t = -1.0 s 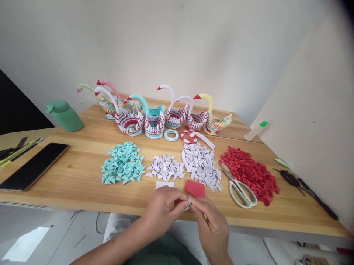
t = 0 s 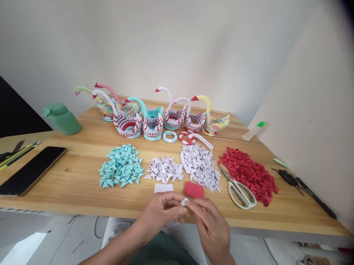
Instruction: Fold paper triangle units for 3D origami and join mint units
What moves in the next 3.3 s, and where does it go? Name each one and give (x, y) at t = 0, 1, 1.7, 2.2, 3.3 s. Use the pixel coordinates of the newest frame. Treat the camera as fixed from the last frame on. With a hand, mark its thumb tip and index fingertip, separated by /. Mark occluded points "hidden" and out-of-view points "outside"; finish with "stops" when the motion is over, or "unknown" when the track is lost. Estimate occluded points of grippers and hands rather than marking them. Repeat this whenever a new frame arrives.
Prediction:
small folded white paper unit: (184, 202) (188, 210) (190, 206) (189, 205) (172, 186)
left hand: (188, 206)/(189, 207) (185, 207)/(189, 212) (188, 201)/(187, 205) (188, 202)/(184, 208) (172, 181)/(170, 186)
right hand: (196, 210)/(185, 203) (193, 211)/(189, 211) (197, 207)/(191, 205) (191, 209)/(189, 209) (244, 191)/(242, 187)

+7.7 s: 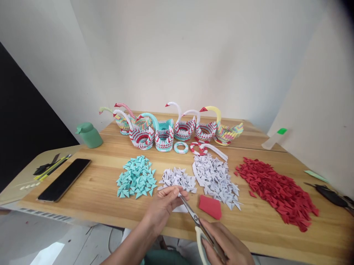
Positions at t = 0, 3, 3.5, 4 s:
scissors with cream handles: (200, 228) (269, 222) stops
left hand: (178, 188)/(181, 189) (170, 205)/(173, 206) stops

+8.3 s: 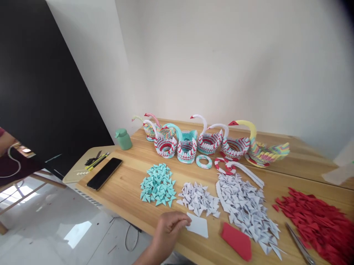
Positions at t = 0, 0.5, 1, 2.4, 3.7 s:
small folded white paper unit: hidden hidden (198, 221) (206, 230) (205, 220)
left hand: (188, 219)/(192, 225) (187, 222)/(194, 222) (194, 214)/(198, 219) (204, 227)/(205, 235) (206, 221)/(210, 222)

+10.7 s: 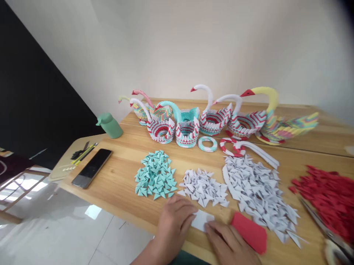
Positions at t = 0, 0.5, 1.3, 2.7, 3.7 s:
white paper rectangle: (202, 221) (204, 228) (206, 246) (218, 225) (219, 218)
left hand: (195, 214)/(201, 214) (192, 214)/(201, 213) (193, 214)/(200, 215) (195, 213)/(203, 214) (224, 247)/(220, 214)
right hand: (222, 242)/(206, 228) (207, 262)/(206, 238) (216, 261)/(208, 253) (234, 232)/(229, 233) (234, 224)/(233, 233)

